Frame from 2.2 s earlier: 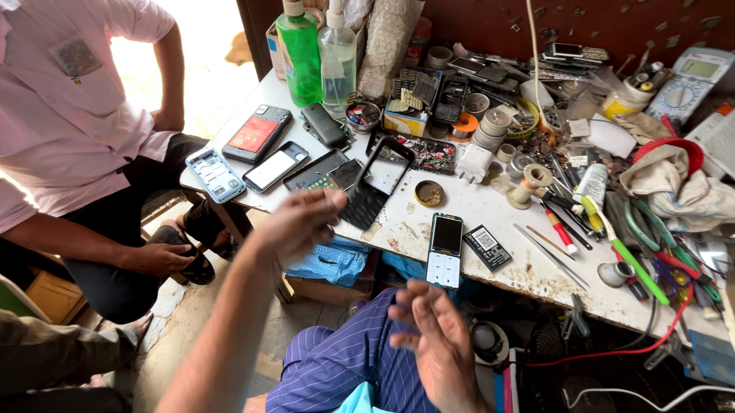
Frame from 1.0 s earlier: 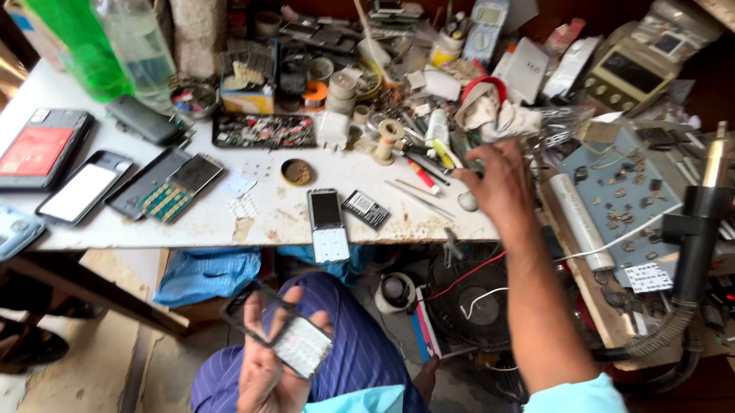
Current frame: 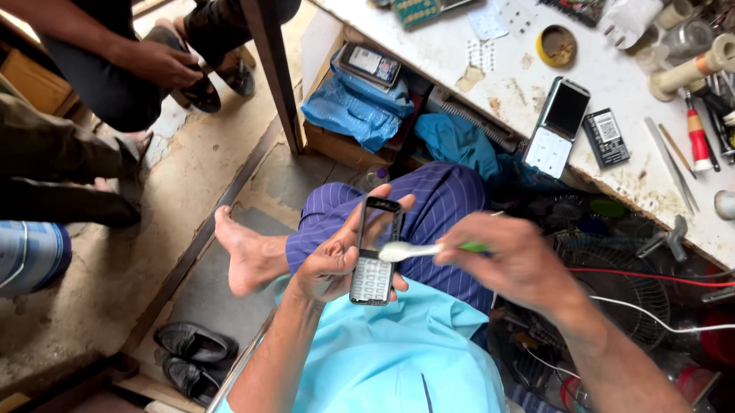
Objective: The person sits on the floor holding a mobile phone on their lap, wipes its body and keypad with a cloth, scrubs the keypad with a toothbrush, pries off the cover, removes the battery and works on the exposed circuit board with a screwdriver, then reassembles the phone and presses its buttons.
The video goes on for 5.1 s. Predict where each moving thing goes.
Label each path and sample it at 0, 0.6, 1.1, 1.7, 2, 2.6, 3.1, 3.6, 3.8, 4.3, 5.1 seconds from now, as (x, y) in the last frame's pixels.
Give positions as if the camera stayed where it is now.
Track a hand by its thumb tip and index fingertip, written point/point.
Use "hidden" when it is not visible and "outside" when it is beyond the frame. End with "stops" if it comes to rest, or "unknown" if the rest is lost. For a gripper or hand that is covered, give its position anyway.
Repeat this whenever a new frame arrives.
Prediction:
black phone front cover with keypad: (376, 251) (365, 254) (368, 254) (378, 252) (365, 250) (361, 240) (329, 224) (336, 228) (333, 227) (348, 231) (345, 208)
green and white toothbrush: (442, 248) (445, 214) (447, 218) (437, 228) (432, 216) (394, 213) (423, 182) (378, 201) (397, 184) (390, 192) (385, 218)
left hand: (352, 251)/(384, 185) (343, 232)/(403, 209) (348, 224)/(402, 206) (353, 236)/(384, 185) (350, 226)/(401, 200) (342, 209)/(392, 202) (311, 200)/(360, 187) (317, 203)/(365, 191) (315, 203)/(361, 187) (319, 218)/(345, 168) (328, 223)/(312, 163)
right hand: (454, 236)/(450, 232) (452, 215)/(452, 215) (442, 227)/(450, 217) (435, 237)/(440, 227) (433, 221)/(429, 216) (412, 214)/(401, 212) (427, 186)/(425, 180) (396, 188)/(386, 191) (394, 186)/(395, 186) (397, 197)/(401, 187) (384, 216)/(384, 207)

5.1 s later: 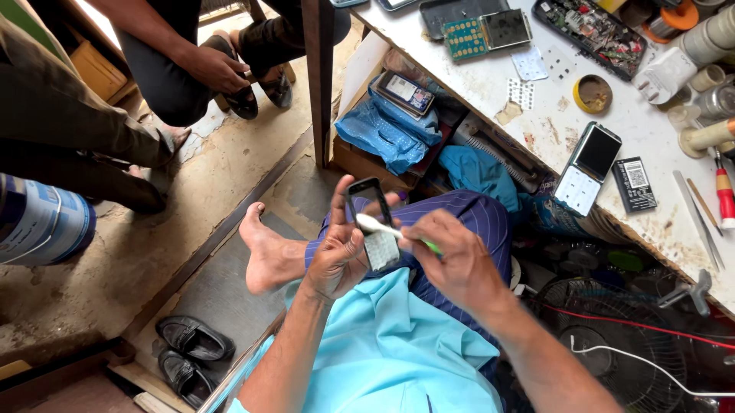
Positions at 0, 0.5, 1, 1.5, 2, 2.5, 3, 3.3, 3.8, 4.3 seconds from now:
black phone front cover with keypad: (374, 225) (372, 215) (372, 216) (370, 214) (373, 213) (378, 221) (375, 216) (366, 211) (379, 230) (355, 202)
green and white toothbrush: (413, 239) (423, 225) (429, 223) (404, 236) (399, 232) (406, 216) (403, 232) (424, 232) (415, 198) (417, 212)
left hand: (357, 236)/(349, 179) (367, 235)/(334, 172) (375, 240)/(339, 179) (376, 240)/(341, 182) (374, 241)/(340, 184) (377, 240)/(341, 184) (373, 238)/(337, 181) (367, 237)/(330, 179) (363, 245)/(354, 179) (350, 224)/(318, 163)
right hand: (412, 237)/(412, 229) (417, 236)/(425, 228) (416, 226)/(422, 217) (394, 235)/(395, 221) (392, 228)/(393, 218) (392, 224)/(393, 214) (390, 236)/(391, 222) (410, 234)/(409, 221) (413, 204)/(414, 198) (414, 218)/(413, 210)

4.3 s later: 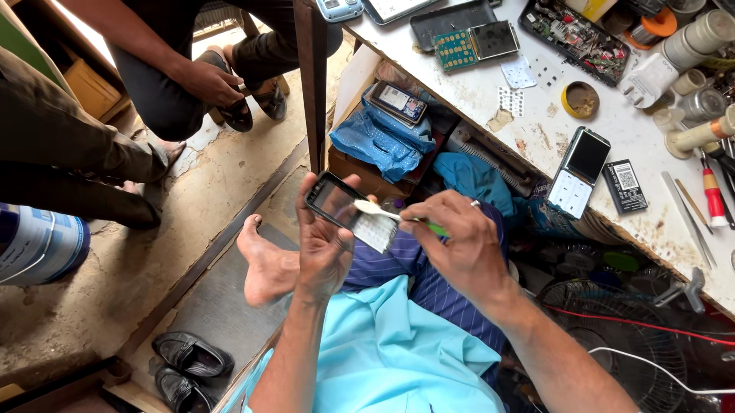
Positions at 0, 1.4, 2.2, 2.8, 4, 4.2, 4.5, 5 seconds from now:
black phone front cover with keypad: (351, 212) (359, 214) (343, 206) (349, 210) (432, 261) (488, 320) (465, 288) (437, 248)
green and white toothbrush: (413, 220) (413, 218) (447, 218) (441, 247) hidden hidden outside outside
left hand: (347, 235)/(314, 175) (360, 236)/(317, 176) (336, 229)/(296, 171) (349, 236)/(304, 174) (403, 251)/(429, 193) (470, 336)/(491, 239) (487, 382)/(525, 269) (423, 229)/(435, 189)
right hand: (411, 227)/(410, 218) (409, 223)/(410, 210) (440, 230)/(440, 222) (432, 245)/(433, 235) (701, 262)/(712, 255) outside outside (593, 233)/(543, 211)

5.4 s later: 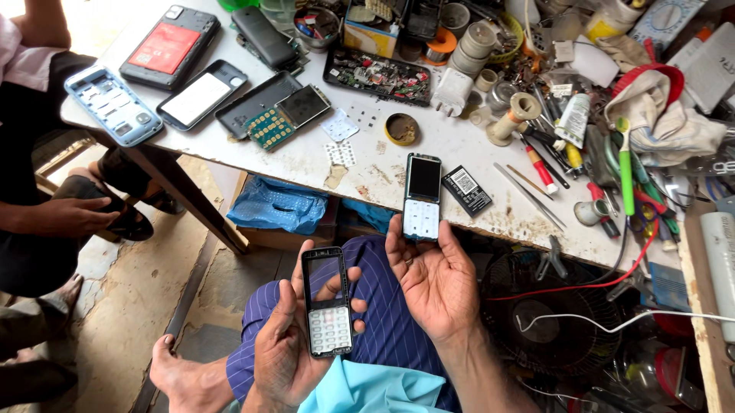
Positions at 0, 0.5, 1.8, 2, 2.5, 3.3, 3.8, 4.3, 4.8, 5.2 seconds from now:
black phone front cover with keypad: (327, 302) (301, 309) (318, 301) (321, 300) (319, 296) (314, 292) (313, 292) (322, 295) (340, 310) (358, 382)
blue phone circuit board with screen: (421, 197) (402, 278) (348, 289) (351, 287) (348, 282) (342, 285) (341, 285) (350, 285) (389, 271) (438, 279)
black phone rear frame: hidden hidden (352, 283) (357, 282) (354, 278) (363, 269) (403, 180) stops
left hand: (279, 282)/(310, 243) (252, 293)/(281, 250) (349, 308)/(311, 252) (349, 307)/(313, 249) (346, 302)/(304, 245) (343, 302)/(299, 243) (333, 303)/(305, 237) (342, 306)/(311, 245) (292, 306)/(319, 262) (294, 387)/(313, 297)
right hand: (446, 224)/(409, 214) (442, 302)/(397, 299) (380, 328)/(384, 287) (381, 324)/(393, 280) (381, 318)/(399, 271) (389, 304)/(400, 259) (401, 242)/(429, 192) (363, 307)/(373, 263) (412, 283)/(414, 247) (469, 305)/(472, 254)

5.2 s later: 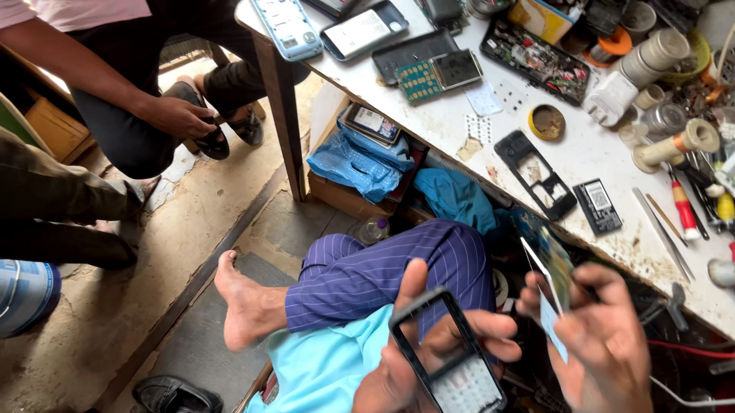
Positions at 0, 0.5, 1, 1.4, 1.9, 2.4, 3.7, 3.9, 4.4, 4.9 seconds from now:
black phone front cover with keypad: (448, 356) (405, 291) (411, 301) (417, 302) (419, 302) (412, 292) (389, 280) (378, 269) (367, 263) (376, 273)
blue phone circuit board with screen: (547, 287) (439, 299) (434, 295) (429, 295) (431, 296) (422, 289) (395, 275) (382, 262) (370, 256) (380, 268)
left hand: (387, 337)/(415, 260) (383, 299)/(390, 242) (384, 294)/(392, 240) (385, 293)/(391, 241) (388, 294)/(394, 243) (375, 289)/(389, 242) (358, 269)/(364, 231) (386, 272)/(348, 221) (386, 266)/(336, 216) (394, 278)/(353, 226)
right hand: (565, 324)/(579, 275) (434, 330)/(478, 289) (426, 326)/(465, 284) (424, 331)/(449, 287) (427, 336)/(443, 293) (420, 328)/(428, 287) (404, 301)/(406, 279) (464, 259)/(453, 241) (414, 284)/(406, 277) (406, 286)/(404, 284)

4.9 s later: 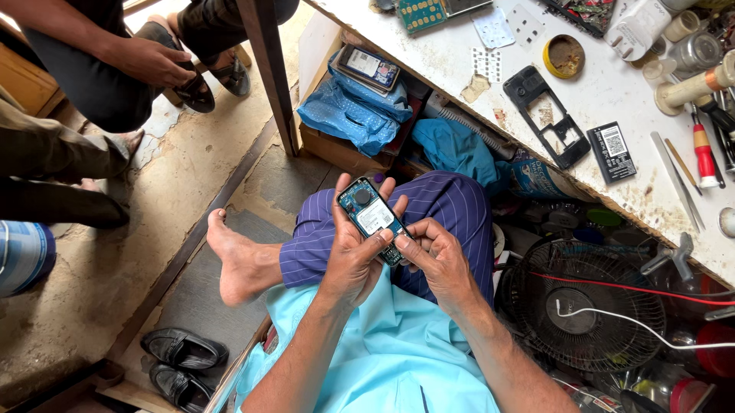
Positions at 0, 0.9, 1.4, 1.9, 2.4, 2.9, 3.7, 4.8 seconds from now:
black phone front cover with keypad: (371, 226) (380, 230) (381, 233) (392, 244) (395, 239) (389, 237) (424, 230) (425, 226)
blue phone circuit board with screen: (376, 221) (386, 226) (387, 230) (397, 241) (398, 237) (392, 234) (429, 228) (429, 222)
metal tweezers: (678, 181) (678, 181) (678, 181) (678, 181) (678, 181) (678, 181) (674, 173) (483, 237)
left hand: (389, 231)/(347, 178) (386, 226)/(364, 182) (382, 226)/(379, 189) (387, 229)/(389, 199) (362, 221)/(381, 195) (385, 225)/(384, 201) (405, 208)/(402, 180) (368, 206)/(403, 181)
right hand: (402, 239)/(400, 238) (403, 251)/(405, 245) (405, 246)/(406, 235) (407, 235)/(407, 238) (412, 230)/(405, 232) (431, 230)/(415, 230) (674, 196)/(704, 174) (453, 236)/(459, 225)

